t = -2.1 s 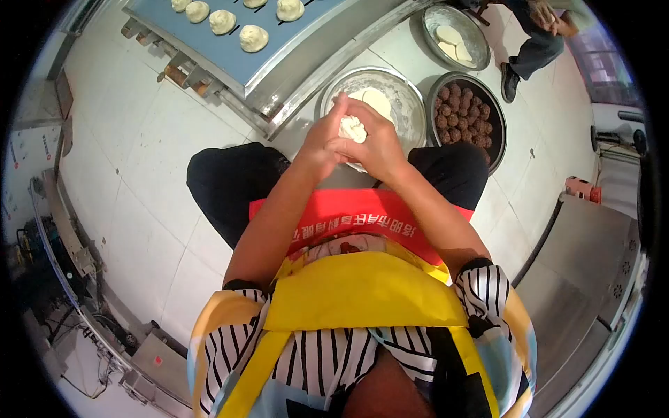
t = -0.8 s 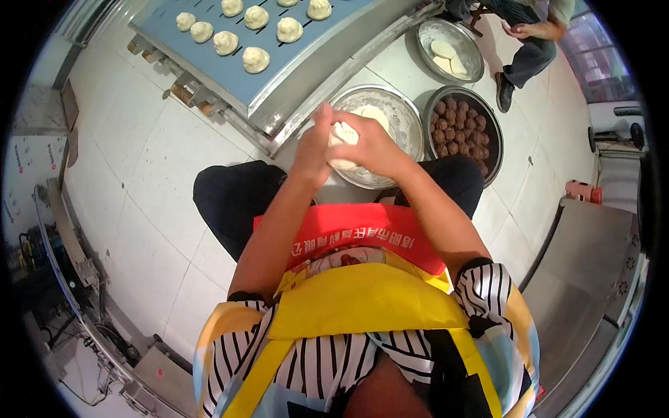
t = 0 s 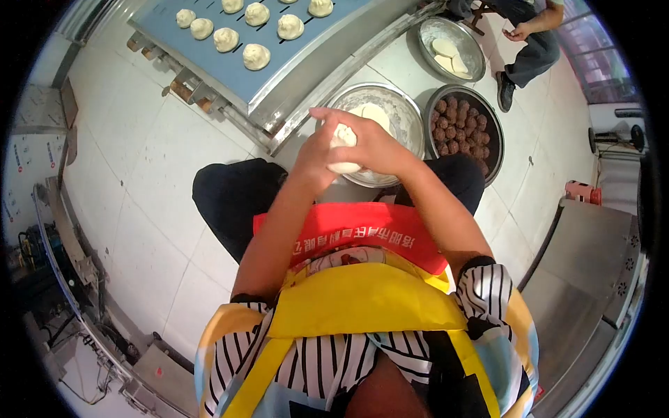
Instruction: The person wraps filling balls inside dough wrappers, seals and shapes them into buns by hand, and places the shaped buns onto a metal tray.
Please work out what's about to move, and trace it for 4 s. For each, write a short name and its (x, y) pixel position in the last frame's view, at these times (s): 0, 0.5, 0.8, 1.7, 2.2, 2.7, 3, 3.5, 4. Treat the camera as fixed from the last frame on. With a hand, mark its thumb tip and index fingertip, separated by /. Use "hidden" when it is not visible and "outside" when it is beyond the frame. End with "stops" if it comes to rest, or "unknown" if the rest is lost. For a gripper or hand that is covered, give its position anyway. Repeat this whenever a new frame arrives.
white dough bun: (343, 147) (350, 147) (350, 148) (344, 142) (338, 143) (339, 139) (339, 139) (327, 136) (328, 138)
left hand: (328, 115)/(346, 119) (328, 115)/(351, 119) (325, 117)/(347, 122) (319, 114)/(338, 116) (318, 115)/(337, 119) (312, 115)/(335, 115) (312, 112)/(337, 117) (308, 114)/(315, 112) (288, 111)/(332, 107)
right hand: (325, 141)/(323, 125) (332, 139)/(329, 128) (327, 141)/(333, 130) (324, 139)/(322, 122) (323, 141)/(313, 132) (318, 132)/(317, 120) (318, 134)/(319, 121) (324, 131)/(341, 122) (338, 126)/(346, 115)

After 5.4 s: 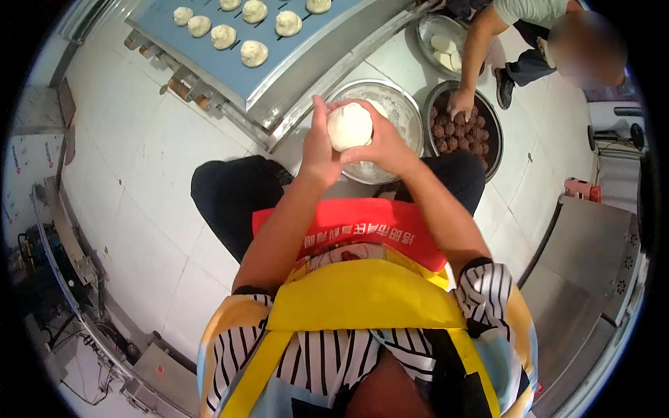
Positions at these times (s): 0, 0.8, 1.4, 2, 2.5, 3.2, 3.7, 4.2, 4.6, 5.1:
white dough bun: (349, 126) (342, 115) (334, 116) (327, 121) (320, 127) (308, 153) (264, 155) (221, 140) (191, 95) outside
left hand: (307, 97)/(353, 105) (307, 92)/(346, 97) (301, 89)/(343, 98) (294, 94)/(338, 98) (289, 100)/(335, 103) (274, 126)/(322, 121) (233, 132)/(272, 120) (194, 117)/(237, 101) (169, 80)/(208, 64) (178, 66)/(167, 71)
right hand: (341, 155)/(343, 104) (323, 134)/(336, 94) (317, 132)/(326, 96) (313, 141)/(315, 102) (307, 154)/(309, 111) (294, 182)/(292, 124) (261, 187)/(245, 125) (240, 156)/(204, 118) (214, 107)/(185, 90) outside

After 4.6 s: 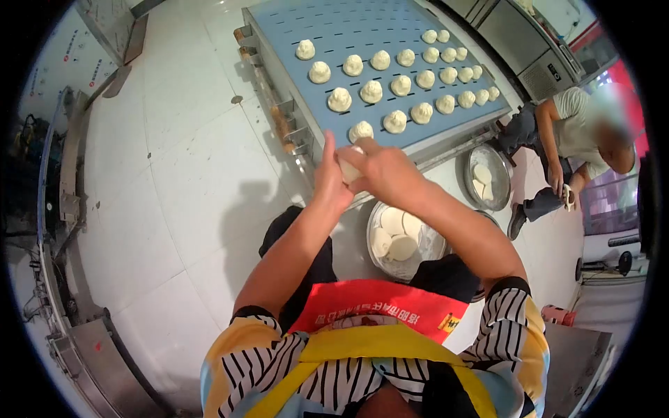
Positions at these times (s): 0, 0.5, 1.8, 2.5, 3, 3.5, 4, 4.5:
white dough bun: (351, 164) (347, 40) (332, 45) (333, 45) (338, 35) hidden hidden hidden
left hand: (324, 129)/(356, 137) (291, 99)/(276, 96) (294, 104)/(281, 105) (293, 102)/(281, 105) (293, 100)/(277, 92) (440, 298)/(476, 292) (427, 282)/(441, 268) (400, 221)/(408, 207)
right hand: (359, 184)/(344, 154) (346, 46)/(349, 35) (335, 51)/(328, 39) (328, 48)/(328, 35) (375, 79)/(379, 68) (447, 214)/(451, 202) (438, 235)/(442, 229) (409, 223)/(412, 216)

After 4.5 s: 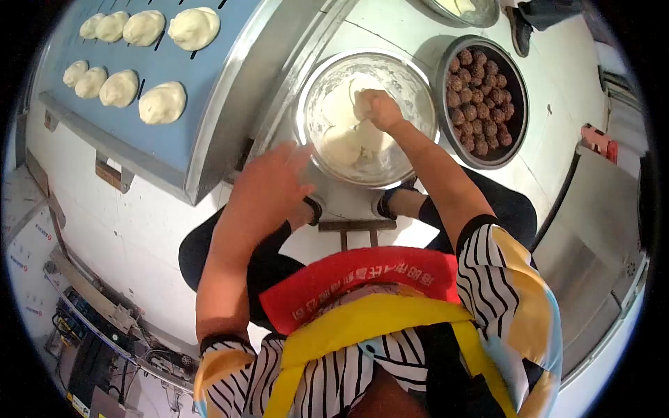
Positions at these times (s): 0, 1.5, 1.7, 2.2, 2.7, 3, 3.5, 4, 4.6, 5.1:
round dough wrapper: (364, 97) (341, 128) (337, 146) (356, 139) (392, 147) (350, 194) (342, 225) (345, 233) stops
brown filling ball: hidden hidden (489, 148) (475, 142) (515, 164) (369, 241) (336, 290) (345, 277) (345, 277) (349, 270)
left hand: (304, 189)/(309, 150) (321, 143)/(357, 109) (309, 143)/(352, 113) (337, 122)/(365, 111) (351, 136)/(413, 125) (288, 241)/(361, 194) (337, 308)/(337, 260) (350, 296)/(345, 247) (351, 296)/(336, 248) (349, 284)/(337, 238)
right hand: (363, 107)/(362, 94) (522, 108)/(519, 113) (493, 141)/(498, 141) (482, 146)/(483, 140) (509, 190)/(510, 142) (379, 261)/(371, 227) (376, 237)/(372, 227) (370, 256)/(372, 247) (360, 260)/(365, 253) (362, 264)/(362, 259)

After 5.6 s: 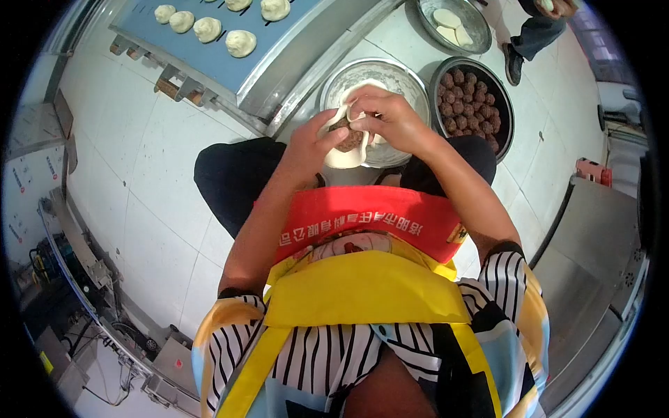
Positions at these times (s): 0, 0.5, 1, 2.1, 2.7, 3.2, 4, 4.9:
round dough wrapper: (345, 141) (339, 139) (336, 134) (342, 137) (345, 125) (353, 132) (351, 144) (348, 144)
brown filling ball: (347, 135) (341, 134) (338, 131) (340, 139) (338, 122) (349, 126) (345, 134) (345, 136)
left hand: (343, 132)/(336, 115) (338, 134)/(336, 116) (337, 129)/(335, 115) (340, 127)/(340, 115) (341, 120)/(337, 108) (345, 122)/(343, 106) (346, 134)/(346, 121) (317, 110)/(352, 118)
right hand: (355, 126)/(356, 122) (352, 127)/(352, 122) (351, 126)/(350, 121) (350, 136)/(352, 130) (353, 133)/(362, 103) (362, 144)/(369, 125) (362, 143)/(361, 133) (356, 140)/(357, 134)

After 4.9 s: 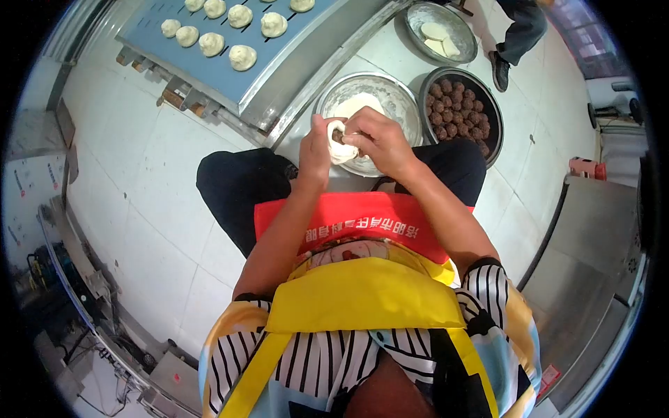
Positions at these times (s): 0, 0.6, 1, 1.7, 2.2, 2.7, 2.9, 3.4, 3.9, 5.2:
left hand: (312, 113)/(344, 121) (304, 109)/(333, 113) (313, 110)/(340, 121) (312, 108)/(340, 123) (331, 103)/(353, 111) (326, 101)/(358, 113) (320, 97)/(355, 104) (319, 101)/(353, 106) (312, 103)/(346, 108) (317, 104)/(345, 105)
right hand: (348, 138)/(348, 133) (344, 131)/(347, 123) (339, 150)/(340, 142) (333, 143)/(329, 120) (329, 139)/(336, 116) (334, 138)/(330, 116) (330, 137)/(330, 113) (326, 139)/(330, 118) (319, 141)/(323, 123) (322, 132)/(322, 114)

